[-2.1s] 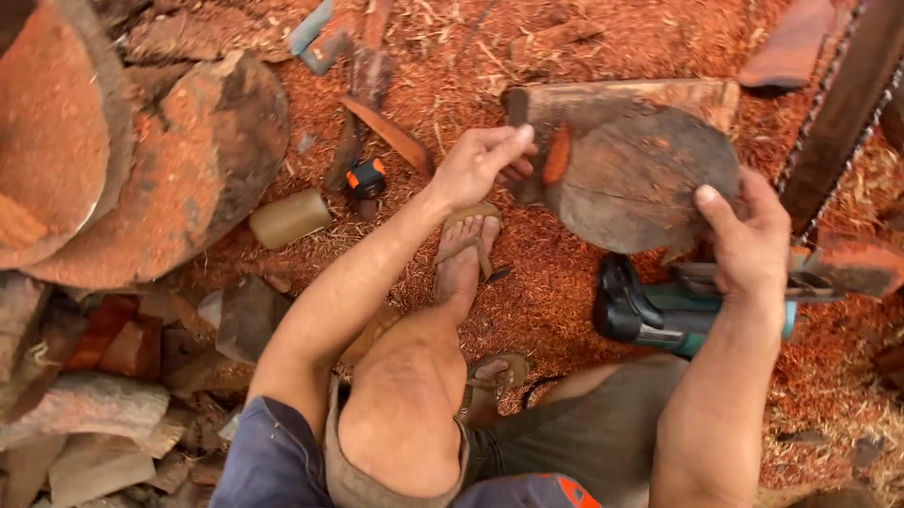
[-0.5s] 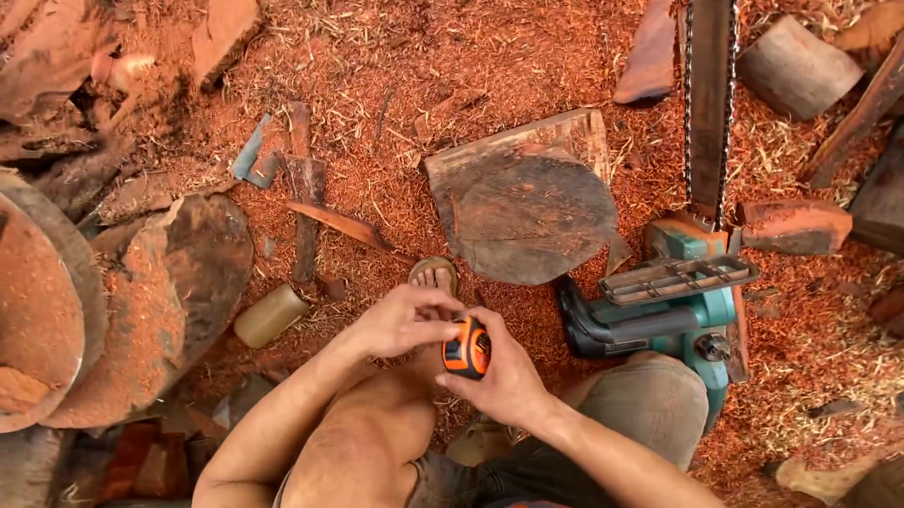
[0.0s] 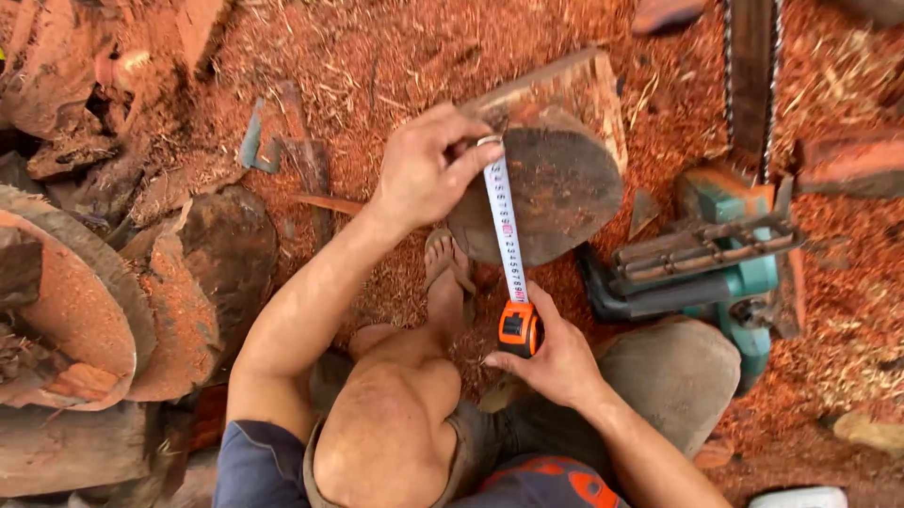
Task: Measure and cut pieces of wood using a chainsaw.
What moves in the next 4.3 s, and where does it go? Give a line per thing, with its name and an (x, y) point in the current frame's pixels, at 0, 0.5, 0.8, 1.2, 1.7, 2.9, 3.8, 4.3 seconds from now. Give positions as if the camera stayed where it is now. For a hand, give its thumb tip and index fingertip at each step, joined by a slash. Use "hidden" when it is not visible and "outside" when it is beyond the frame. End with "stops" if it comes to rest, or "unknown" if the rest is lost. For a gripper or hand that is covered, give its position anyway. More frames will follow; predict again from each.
orange and black tape measure: (518, 327) (533, 318) (534, 314) (535, 321) (536, 323) (396, 261) (379, 255) (371, 282)
left hand: (495, 158)/(484, 143) (510, 151)/(496, 130) (509, 157)/(495, 133) (513, 161)/(497, 135) (513, 155)/(497, 133) (439, 221)/(437, 226) (434, 221)/(427, 234) (428, 272)/(423, 269)
right hand: (490, 362)/(529, 282) (499, 348)/(535, 302) (503, 336)/(532, 303) (525, 299)/(522, 304) (528, 287)/(533, 306) (588, 204)/(598, 181) (578, 213)/(581, 185) (593, 261)/(606, 207)

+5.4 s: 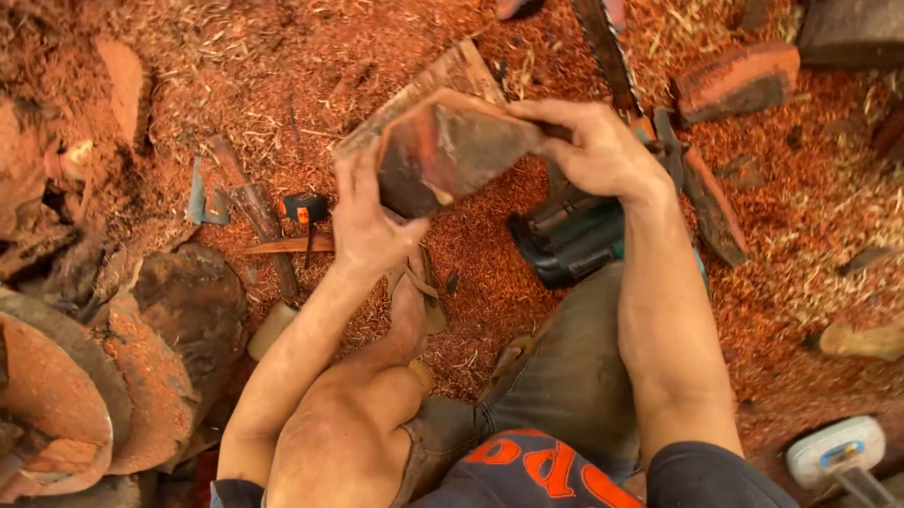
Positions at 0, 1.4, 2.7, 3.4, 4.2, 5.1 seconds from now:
round dark wood block: (449, 152) (485, 86) stops
teal electric chainsaw: (600, 219) (600, 219) (559, 306) (545, 292) (542, 283) (540, 282)
left hand: (420, 219)/(377, 145) (591, 301)/(572, 251) (598, 334)/(532, 289) (573, 308)/(517, 300) (563, 288)/(492, 294) (564, 274)/(512, 270)
right hand: (537, 144)/(515, 107) (607, 297)/(627, 282) (583, 442)/(616, 408) (577, 420)/(601, 392) (580, 407)/(601, 383) (583, 393)/(602, 354)

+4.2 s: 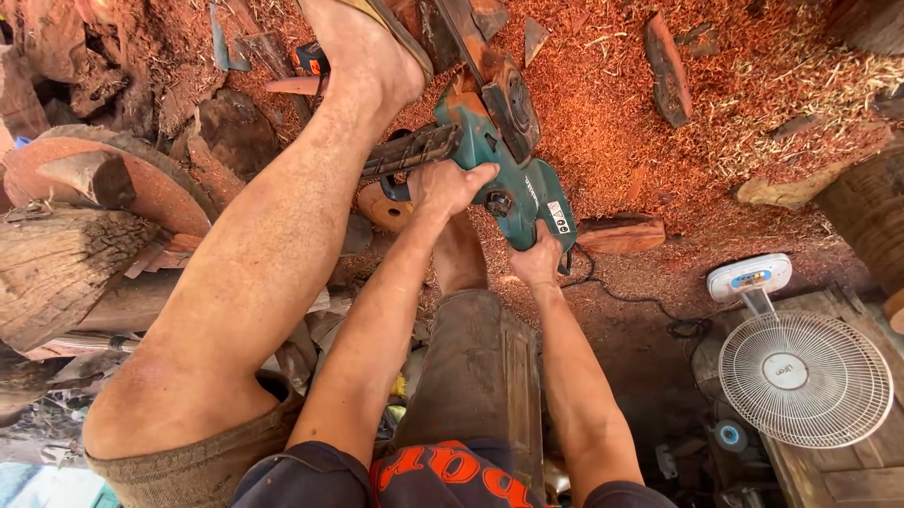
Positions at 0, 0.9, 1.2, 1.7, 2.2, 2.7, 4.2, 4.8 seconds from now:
teal electric chainsaw: (497, 158) (504, 155) (503, 154) (508, 152) (509, 151) (528, 167) (514, 144) (506, 146)
left hand: (496, 171)/(457, 168) (499, 161)/(472, 152) (497, 159)/(472, 148) (501, 152)/(473, 149) (499, 150)/(466, 147) (542, 187)/(511, 188) (532, 144)/(486, 146) (520, 142)/(475, 144)
right hand: (511, 239)/(527, 226) (514, 232)/(532, 208) (516, 228)/(532, 210) (516, 224)/(536, 198) (512, 218)/(526, 201) (517, 244)/(531, 230) (530, 231)/(530, 214) (524, 228)/(527, 210)

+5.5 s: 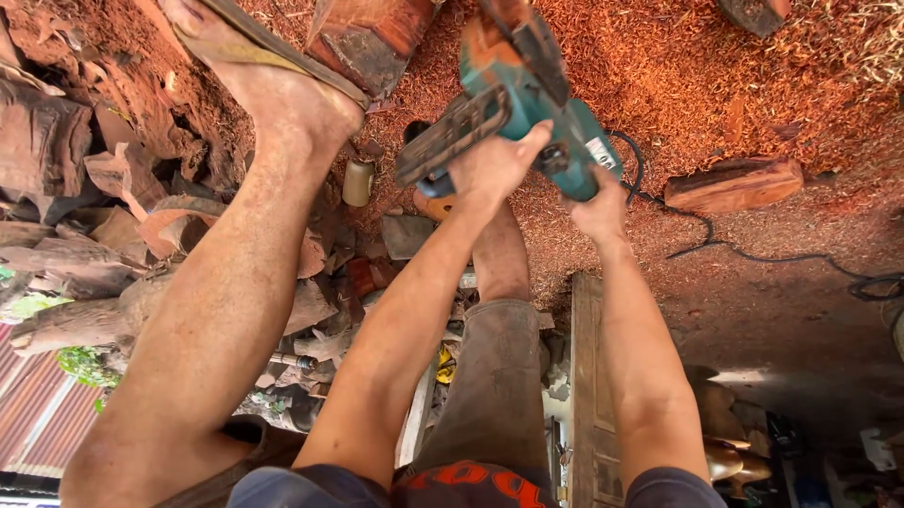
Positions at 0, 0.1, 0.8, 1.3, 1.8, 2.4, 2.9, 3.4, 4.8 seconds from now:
round dark wood block: (367, 40) (367, 40) (403, 42) (422, 183) (399, 224) (337, 204) (322, 100) (346, 50) (384, 10)
teal electric chainsaw: (530, 110) (553, 88) (608, 78) stops
left hand: (549, 126)/(509, 117) (578, 106)/(544, 139) (396, 91)/(366, 10) (376, 210)/(365, 154) (347, 228)/(372, 217) (290, 219)/(308, 161) (291, 147)/(305, 111) (264, 66)/(273, 13) (392, 35)/outside
right hand: (554, 204)/(570, 172) (575, 178)/(609, 152) (622, 205)/(651, 184) (488, 250)/(497, 179) (435, 207)/(423, 170) (375, 138)/(406, 96) (371, 104)/(385, 66) (396, 62)/(406, 24) (569, 182)/(587, 162)

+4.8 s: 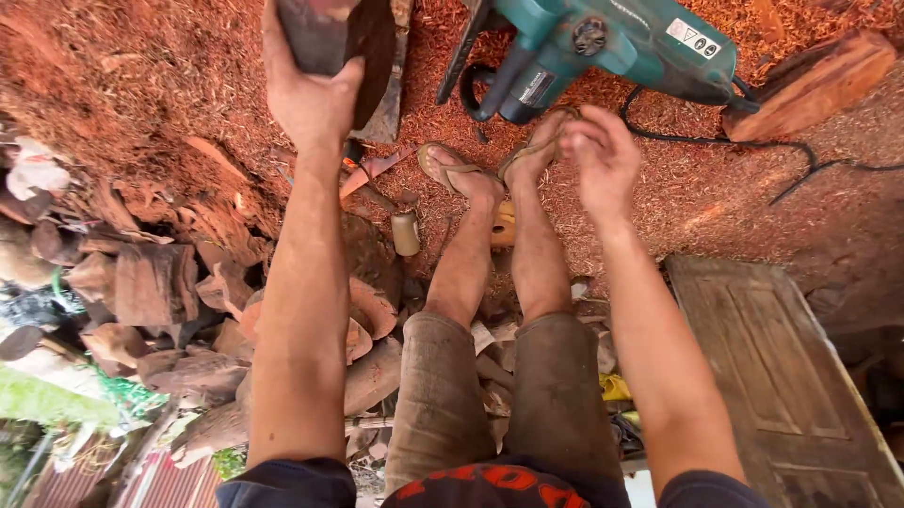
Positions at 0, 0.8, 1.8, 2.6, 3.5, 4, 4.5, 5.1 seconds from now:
round dark wood block: (339, 49) (358, 106) (403, 147) (358, 131) (379, 117) (371, 79) (377, 69) (350, 44)
left hand: (351, 67)/(265, 7) (401, 147)/(302, 124) (368, 193)/(327, 145) (285, 188)/(265, 126) (325, 177)/(352, 148) (365, 143)/(295, 154) (371, 135)/(278, 105) (366, 115)/(259, 62)
right hand: (576, 135)/(587, 107) (528, 202)/(525, 181) (469, 212)/(479, 155) (346, 115)/(339, 38) (358, 102)/(386, 83) (369, 31)/outside (382, 33)/outside (544, 161)/(551, 131)

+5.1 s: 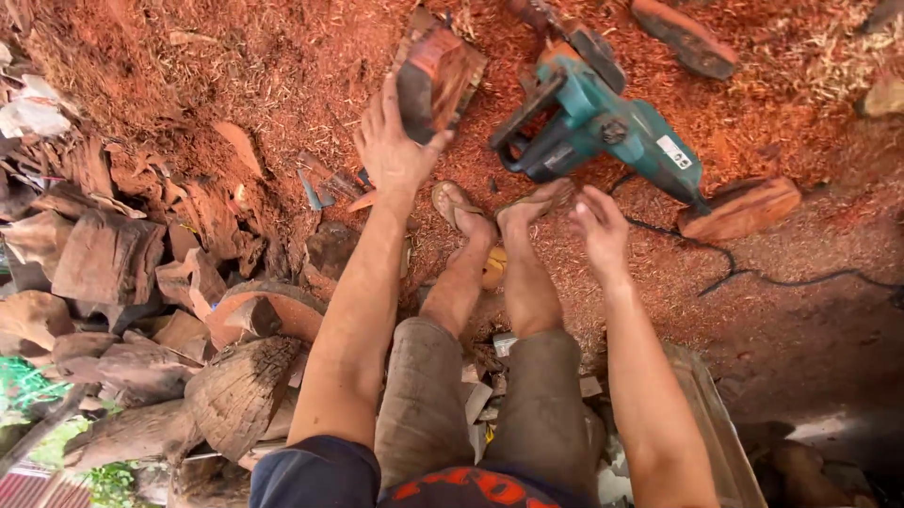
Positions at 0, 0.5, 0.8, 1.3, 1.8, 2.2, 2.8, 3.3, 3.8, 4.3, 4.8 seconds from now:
round dark wood block: (435, 82) (426, 78) (428, 64) (410, 87) stops
teal electric chainsaw: (600, 120) (600, 120) (600, 120) (601, 124) (533, 164) (521, 164) (527, 159) stops
left hand: (451, 138)/(384, 74) (431, 115)/(382, 92) (483, 96)/(462, 69) (596, 96)/(575, 119) (534, 147)/(502, 168) (514, 146)/(483, 176) (515, 130)/(487, 162) (514, 129)/(488, 161) (519, 125)/(495, 162) stops
right hand: (577, 209)/(584, 189) (624, 264)/(625, 250) (601, 268)/(602, 254) (636, 219)/(693, 201) (581, 226)/(594, 207) (573, 226)/(583, 204) (587, 228)/(594, 204) stops

